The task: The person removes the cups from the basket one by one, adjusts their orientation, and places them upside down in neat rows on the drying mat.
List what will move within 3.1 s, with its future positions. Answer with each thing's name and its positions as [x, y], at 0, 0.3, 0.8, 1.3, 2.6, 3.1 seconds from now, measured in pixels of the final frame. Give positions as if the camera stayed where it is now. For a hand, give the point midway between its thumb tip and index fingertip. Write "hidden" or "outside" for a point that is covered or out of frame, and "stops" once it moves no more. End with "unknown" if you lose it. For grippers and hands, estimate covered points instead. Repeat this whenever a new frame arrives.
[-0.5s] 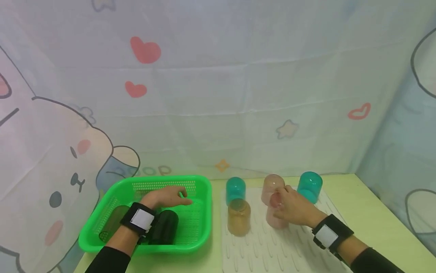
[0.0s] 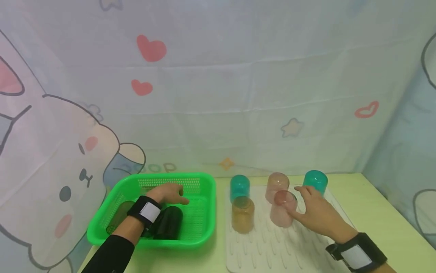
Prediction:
dark gray translucent cup: [169, 223] [169, 223] [169, 224] [175, 216] [193, 196] [211, 200]
left hand: [194, 195] [191, 204] [189, 209] [194, 198] [198, 180] [212, 184]
right hand: [290, 194] [297, 192] [299, 189] [296, 189] [287, 193] [267, 199]

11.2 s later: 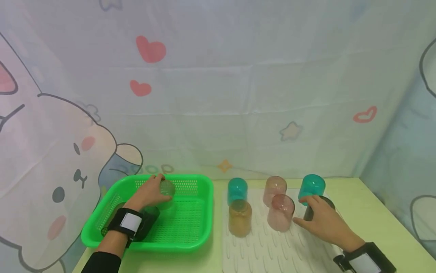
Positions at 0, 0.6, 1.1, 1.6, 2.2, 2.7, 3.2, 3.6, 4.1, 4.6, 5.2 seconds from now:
pink translucent cup: [163, 190] [181, 199] [208, 202] [233, 207] [239, 212] [239, 214] [250, 226] [249, 235] [245, 244] stops
left hand: [179, 184] [188, 187] [209, 190] [228, 196] [236, 200] [240, 203] [226, 200] [212, 195] [201, 193] [197, 193] [194, 195]
right hand: [295, 204] [292, 208] [289, 208] [265, 204] [248, 208] [248, 212] [255, 221] [252, 228] [248, 235] [247, 236] [249, 234]

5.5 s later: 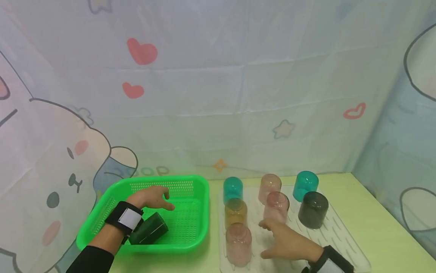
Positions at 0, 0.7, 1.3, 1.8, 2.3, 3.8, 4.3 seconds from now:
dark gray translucent cup: [149, 230] [150, 231] [156, 226] [170, 203] [192, 202] [243, 200] [272, 211]
left hand: [182, 200] [174, 212] [176, 207] [179, 192] [190, 193] [224, 194] [199, 191]
right hand: [261, 232] [288, 226] [290, 219] [286, 212] [279, 205] [252, 187] [271, 198]

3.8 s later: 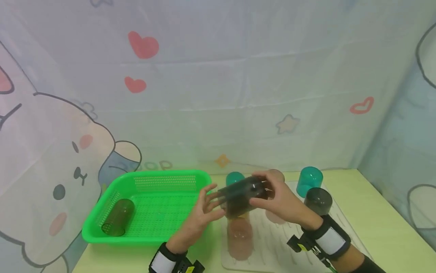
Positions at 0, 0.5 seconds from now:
dark gray translucent cup: [243, 197] [273, 209]
left hand: [225, 190] [201, 187]
right hand: [254, 184] [273, 195]

